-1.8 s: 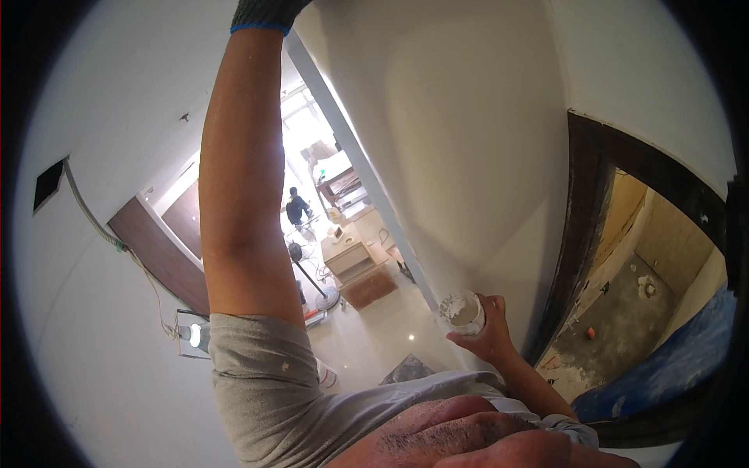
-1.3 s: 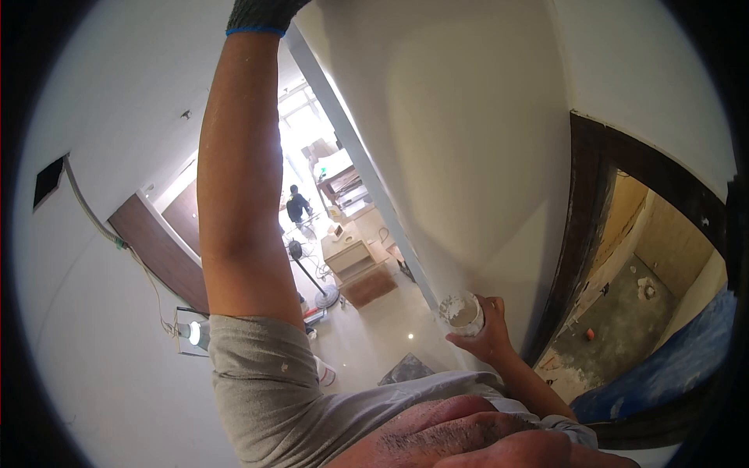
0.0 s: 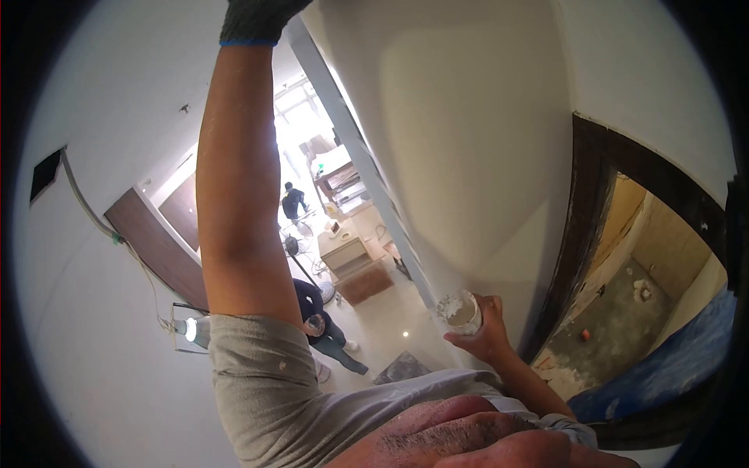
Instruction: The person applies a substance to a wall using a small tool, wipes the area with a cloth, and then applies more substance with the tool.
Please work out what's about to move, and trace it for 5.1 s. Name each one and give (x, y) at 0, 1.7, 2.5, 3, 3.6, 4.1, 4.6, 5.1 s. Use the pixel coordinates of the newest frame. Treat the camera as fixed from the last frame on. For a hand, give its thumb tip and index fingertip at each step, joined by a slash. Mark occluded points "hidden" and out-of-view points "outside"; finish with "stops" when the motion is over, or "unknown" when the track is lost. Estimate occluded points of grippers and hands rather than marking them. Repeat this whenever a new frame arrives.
clear plastic cup of cream paint: (459, 312) hidden (444, 317) (410, 319) (412, 311) (423, 296) (429, 289) (442, 287)
small thin paintbrush: hidden hidden (419, 279) (393, 272) (389, 267) (401, 245) (410, 240) (421, 240)
small yellow cloth: hidden hidden hidden (428, 290) (419, 277) (441, 266) (447, 261) (456, 261)

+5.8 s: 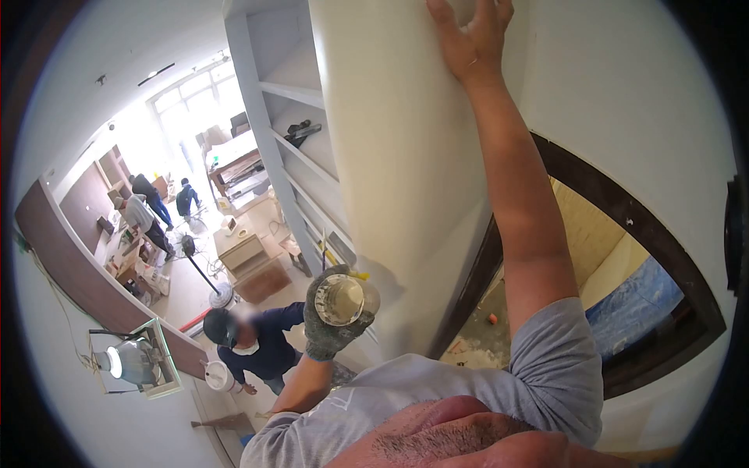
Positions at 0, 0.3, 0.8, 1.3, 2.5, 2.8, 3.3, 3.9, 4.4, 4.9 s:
right hand: (422, 1)/outside (411, 10)/outside outside outside outside outside outside (382, 2)/outside (355, 16)/outside outside

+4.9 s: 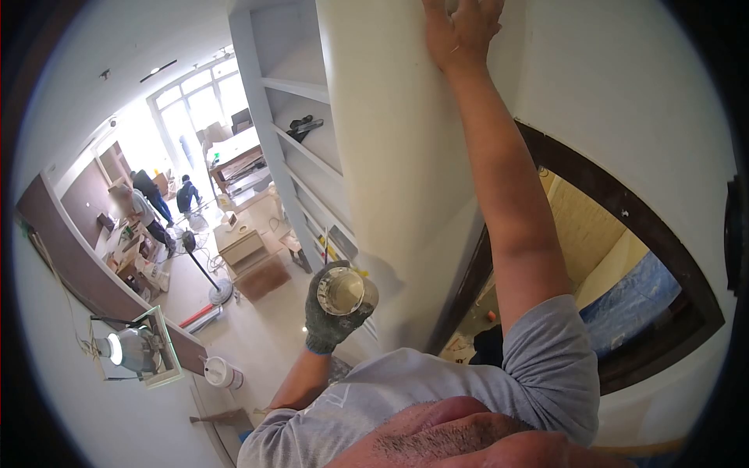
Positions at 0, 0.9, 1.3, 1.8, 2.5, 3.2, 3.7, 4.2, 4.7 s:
clear plastic cup of cream paint: (344, 290) (348, 288) (345, 289) (338, 288) (335, 298) (326, 288) stops
small thin paintbrush: (326, 249) (331, 247) (327, 248) (318, 248) (318, 254) (309, 245) stops
small yellow cloth: (362, 273) (366, 272) (362, 273) (355, 266) (350, 272) (465, 76) (462, 64) (473, 59) hidden
left hand: (373, 306)/(339, 267) (374, 304)/(345, 266) (372, 304)/(340, 267) (366, 303)/(330, 263) (359, 314)/(324, 269) (348, 302)/(316, 265) stops
right hand: outside (353, 20)/outside outside (344, 129)/(356, 72) (358, 271)/(360, 271) (456, 75)/(470, 61) (463, 57)/(467, 55) (464, 50)/(471, 45) outside

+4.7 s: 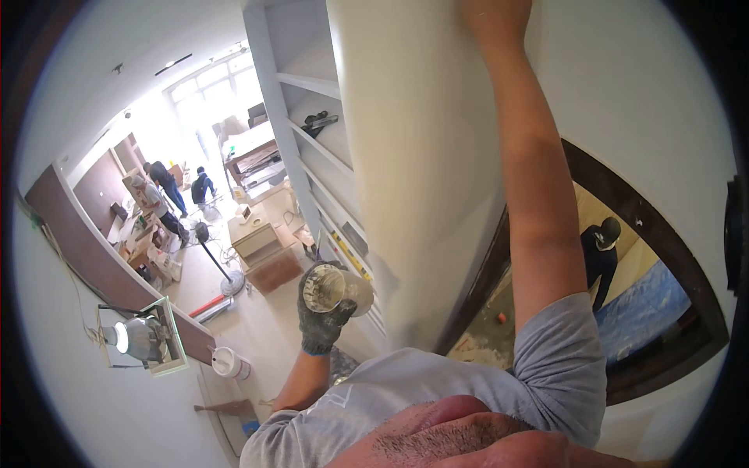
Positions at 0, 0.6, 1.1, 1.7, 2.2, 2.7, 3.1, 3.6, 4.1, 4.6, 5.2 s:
clear plastic cup of cream paint: (335, 289) (333, 288) (319, 289) (333, 286) (333, 287) (335, 284) (336, 282) (336, 282) (337, 282) hidden hidden
small thin paintbrush: (318, 246) (317, 245) (296, 241) (311, 240) (314, 244) (316, 240) (318, 238) (318, 239) (319, 240) hidden hidden
small yellow cloth: hidden hidden (353, 196) (353, 259) (356, 264) (355, 261) (357, 260) (357, 260) (358, 261) hidden hidden
left hand: (354, 303)/(325, 267) (352, 303)/(324, 268) (340, 304)/(308, 260) (355, 301)/(322, 261) (355, 305)/(324, 263) stops
right hand: outside outside (341, 201)/(346, 192) (359, 245)/(368, 240) outside (396, 5)/outside outside outside (380, 2)/outside outside outside

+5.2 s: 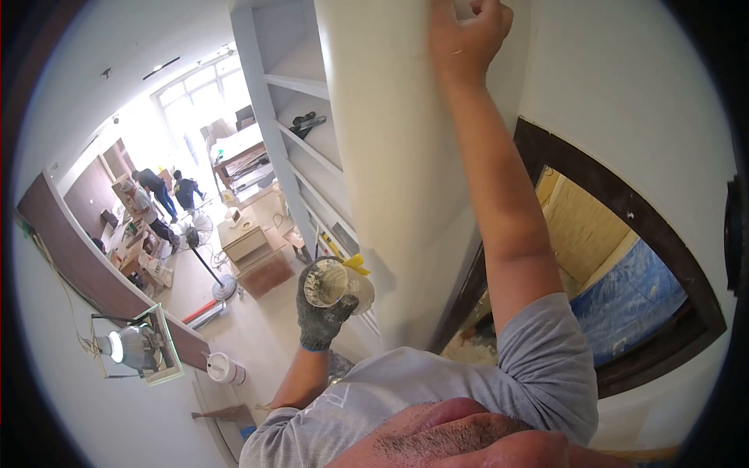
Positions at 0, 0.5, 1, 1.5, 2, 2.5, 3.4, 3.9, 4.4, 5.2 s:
clear plastic cup of cream paint: hidden (335, 283) (336, 283) (334, 284) hidden hidden (334, 284) (332, 286) (348, 301) (332, 294)
small thin paintbrush: hidden (318, 244) (318, 244) (315, 245) hidden hidden (316, 246) (312, 245) (337, 252) (315, 251)
small yellow cloth: hidden (356, 264) (357, 263) (354, 265) hidden hidden (354, 266) (353, 263) (364, 274) (485, 92)
right hand: outside outside (381, 1)/outside outside outside (350, 22)/outside (324, 31)/outside (360, 170)/(353, 131) (359, 279)/(350, 273) (476, 101)/(484, 95)

